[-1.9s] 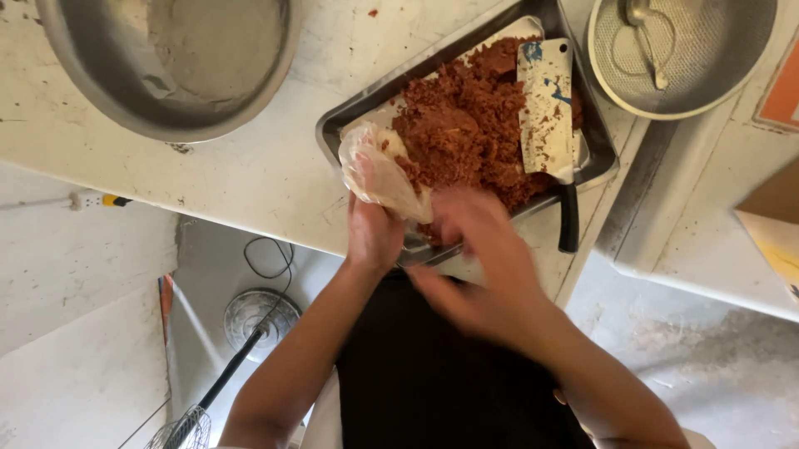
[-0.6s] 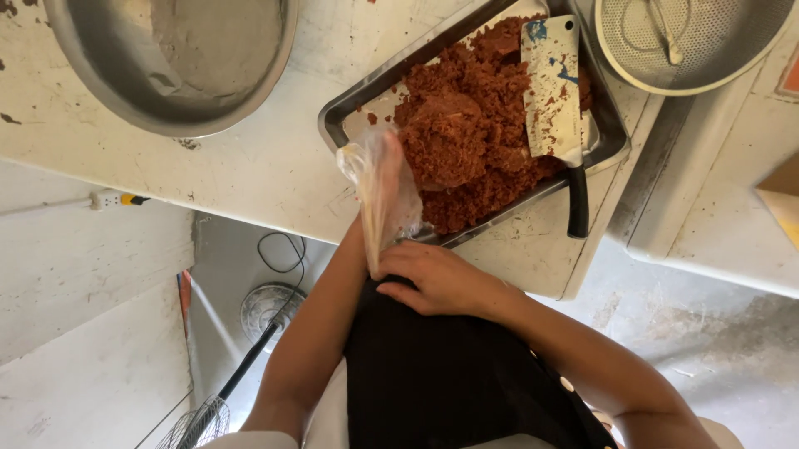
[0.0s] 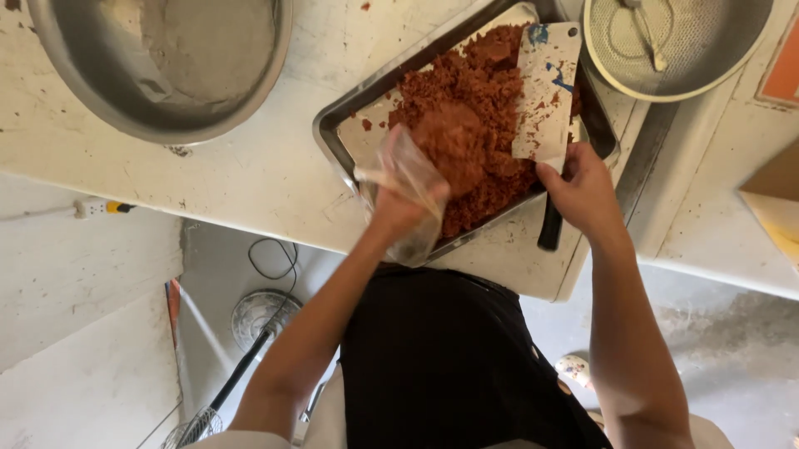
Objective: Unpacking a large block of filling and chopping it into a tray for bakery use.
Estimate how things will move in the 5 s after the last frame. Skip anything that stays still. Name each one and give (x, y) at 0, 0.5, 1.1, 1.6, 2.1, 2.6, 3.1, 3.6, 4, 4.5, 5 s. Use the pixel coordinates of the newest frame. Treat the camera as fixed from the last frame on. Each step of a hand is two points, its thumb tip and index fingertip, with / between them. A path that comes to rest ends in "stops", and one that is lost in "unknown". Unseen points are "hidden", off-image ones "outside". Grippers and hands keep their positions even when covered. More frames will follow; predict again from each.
steel cleaver with black handle: (547, 104) (513, 110) (504, 103) (482, 122) (449, 132) (538, 106) (492, 129) (454, 147) (493, 103) (477, 134) (479, 104)
left hand: (447, 188)/(416, 147) (453, 204)/(421, 148) (423, 200)/(405, 163) (433, 183)/(431, 166) (440, 183)/(438, 174) (440, 179)/(435, 164) (442, 183)/(437, 174) (447, 178)/(438, 159) (445, 176)/(440, 164) (456, 174)/(448, 164) (448, 193)/(431, 152)
right hand: (542, 165)/(560, 154) (531, 175)/(538, 170) (517, 191)/(523, 187) (501, 204)/(512, 203) (488, 198)/(498, 193) (511, 204)/(522, 193) (517, 179)/(525, 182) (490, 197)/(497, 188) (496, 193)/(504, 187) (488, 177)/(492, 185) (500, 185)/(508, 165)

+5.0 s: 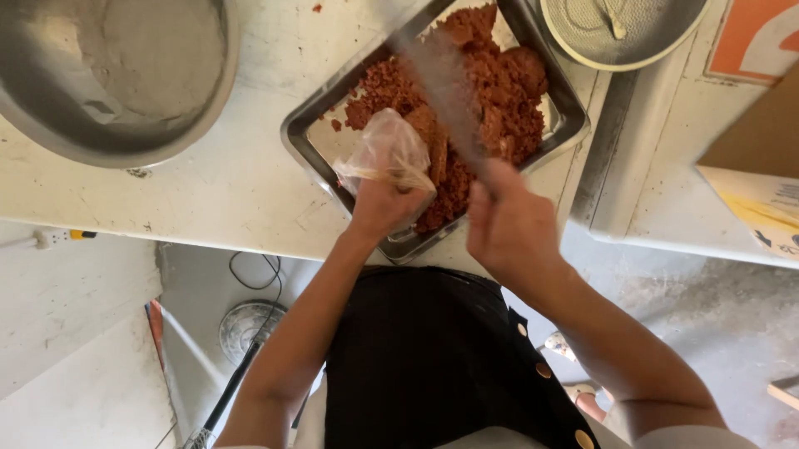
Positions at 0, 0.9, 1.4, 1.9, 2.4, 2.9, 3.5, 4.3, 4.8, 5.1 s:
steel cleaver with black handle: (447, 100) (454, 98) (464, 93) (450, 103) (459, 123) (440, 125) (438, 145) (461, 106) (447, 114) (433, 143)
block of reddish-brown filling: (415, 143) (416, 148) (410, 145) (414, 143) (413, 148) (408, 143) (411, 154) (417, 155) (415, 154) (419, 161)
left hand: (426, 188)/(405, 148) (428, 188)/(400, 147) (407, 166)/(409, 164) (413, 165)/(419, 183) (418, 172)/(410, 169) (411, 154)/(408, 155) (382, 140)/(397, 145) (412, 170)/(410, 168) (403, 164)/(394, 151) (406, 164)/(400, 155)
right hand: (477, 178)/(484, 156) (465, 185)/(474, 178) (472, 186)/(481, 183) (469, 192)/(479, 188) (474, 185)/(483, 183) (468, 173)/(472, 172) (471, 200)/(483, 201) (492, 181)/(504, 179) (483, 184)/(497, 180) (470, 188)/(480, 188)

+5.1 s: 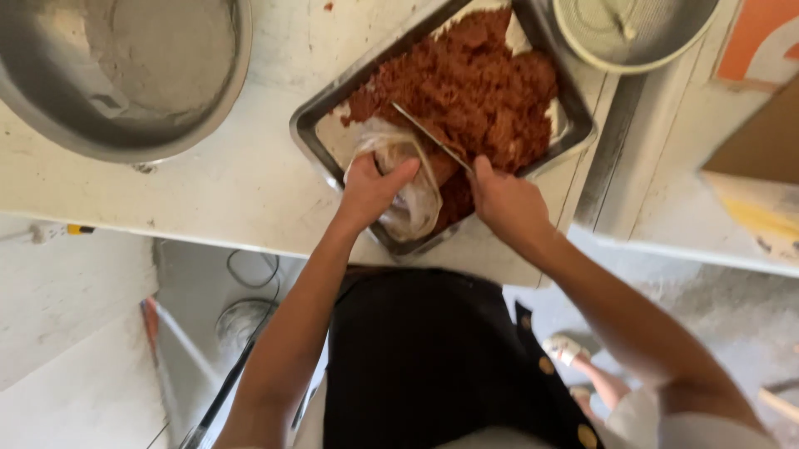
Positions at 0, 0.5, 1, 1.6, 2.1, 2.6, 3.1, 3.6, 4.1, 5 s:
steel cleaver with black handle: (436, 140) (435, 137) (448, 118) (442, 125) (436, 142) (437, 143) (469, 119) (426, 140) (511, 86) (454, 115)
left hand: (408, 159)/(401, 151) (399, 157)/(391, 144) (402, 174)/(385, 133) (423, 187)/(407, 150) (413, 198)/(403, 172) (404, 194)/(391, 156) (389, 184)/(401, 146) (393, 180)/(402, 143) (403, 189)/(402, 168) (402, 189)/(405, 164)
right hand: (472, 185)/(482, 185) (476, 173)/(485, 174) (470, 170)/(478, 172) (467, 173)/(476, 166) (465, 185)/(474, 184) (470, 182)/(476, 181) (492, 188)/(500, 178) (470, 195)/(474, 187) (500, 183)/(506, 180) (480, 193)/(488, 197)

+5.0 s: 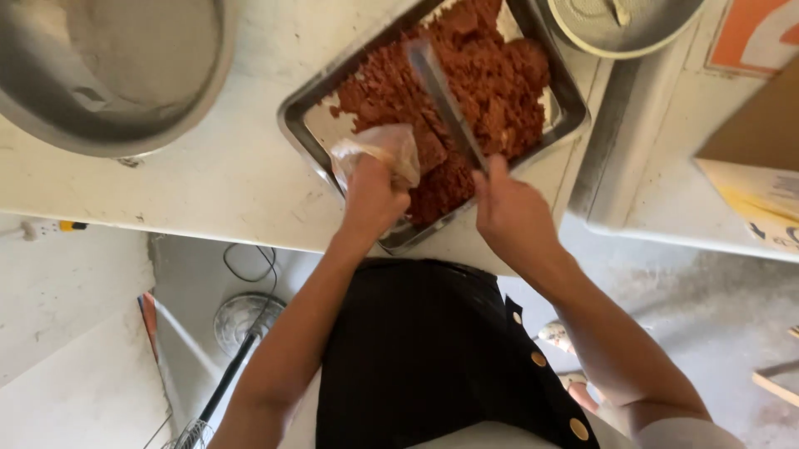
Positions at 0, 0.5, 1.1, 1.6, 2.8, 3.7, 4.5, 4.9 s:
steel cleaver with black handle: (449, 110) (444, 107) (460, 92) (483, 87) (494, 83) (516, 97) stops
block of reddish-brown filling: (416, 147) (411, 159) (403, 139) (396, 136) (409, 148) (405, 132) (418, 134) (405, 162)
left hand: (399, 186)/(401, 161) (404, 184)/(402, 171) (390, 149)/(382, 137) (385, 147)/(379, 138) (399, 174)/(387, 136) (396, 159)/(393, 124) (409, 158)/(393, 117) (374, 196)/(357, 168)
right hand: (477, 189)/(485, 193) (471, 183)/(481, 182) (479, 171)/(490, 173) (476, 176)/(486, 172) (526, 130)/(534, 140) unknown

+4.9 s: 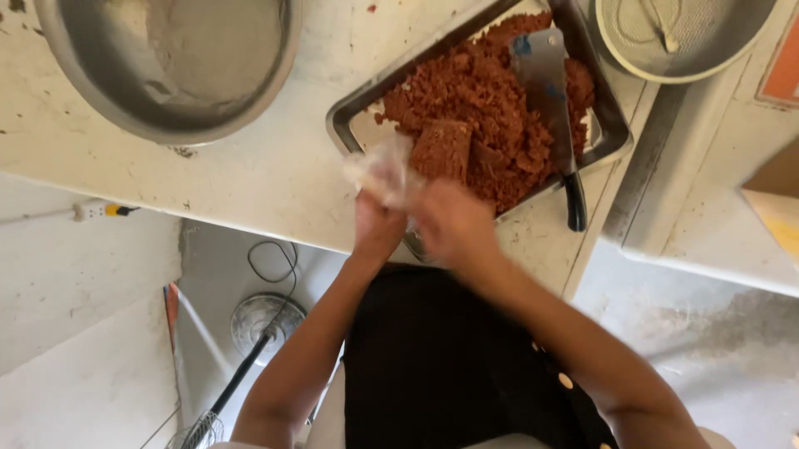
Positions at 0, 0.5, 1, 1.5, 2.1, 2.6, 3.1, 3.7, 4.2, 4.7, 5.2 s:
steel cleaver with black handle: (548, 100) (548, 100) (554, 93) (589, 71) (558, 105) (507, 141) (493, 123) (477, 103) (466, 99) (460, 76) (483, 102)
block of reddish-brown filling: (441, 152) (441, 152) (441, 139) (422, 137) (443, 123) (450, 128) (441, 138) (443, 135) (437, 134) (442, 125) (442, 140)
left hand: (404, 186)/(391, 157) (390, 131)/(390, 122) (444, 147)/(436, 137) (400, 173)/(394, 156) (444, 143)/(414, 92) (456, 164)/(426, 109) (454, 162)/(430, 127) (452, 156)/(435, 133) (454, 157)/(433, 126) (458, 160)/(437, 134) (451, 168)/(432, 138)
right hand: (411, 216)/(402, 193) (393, 288)/(387, 278) (552, 161)/(580, 143) (572, 154)/(580, 153) (558, 177)/(564, 181) (511, 205)/(519, 210) (507, 197)/(511, 188) (500, 173)/(513, 179) (491, 171)/(502, 169) (488, 157)/(502, 161) (504, 170)/(514, 180)

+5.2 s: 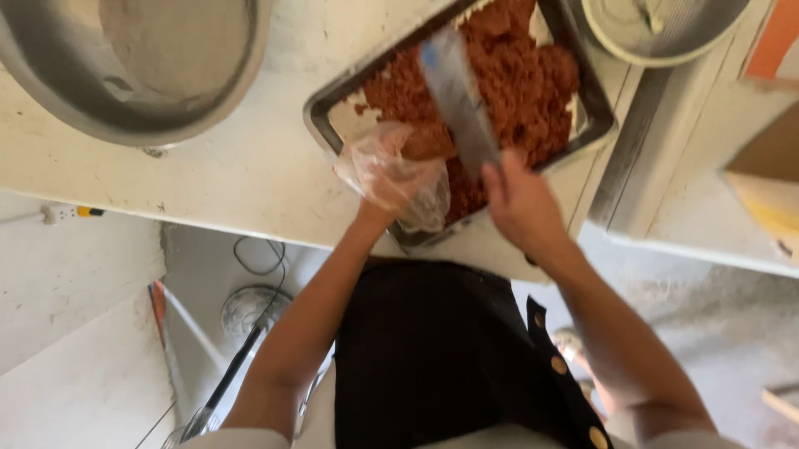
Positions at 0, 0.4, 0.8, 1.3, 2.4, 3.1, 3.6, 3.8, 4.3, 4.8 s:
steel cleaver with black handle: (462, 109) (457, 119) (447, 112) (460, 105) (480, 96) (456, 93) (460, 98) (442, 124) (455, 111) (452, 96)
block of reddish-brown filling: (422, 141) (423, 145) (416, 142) (420, 142) (418, 145) (414, 138) (425, 135) (419, 140) (417, 133) (415, 126)
left hand: (433, 169)/(411, 139) (430, 172)/(413, 141) (432, 171)/(413, 137) (429, 170)/(412, 137) (422, 175)/(403, 137) (419, 162)/(407, 143) (426, 159)/(411, 140) (431, 155)/(412, 151) (424, 159)/(412, 138) (416, 142)/(407, 130)
right hand: (486, 169)/(497, 178) (483, 167)/(486, 172) (479, 164)/(484, 169) (478, 166)/(488, 171) (488, 158)/(484, 165) (474, 168)/(486, 176) (479, 182)/(492, 187) (470, 178)/(481, 182) (485, 178)/(494, 177) (477, 183)/(489, 183)

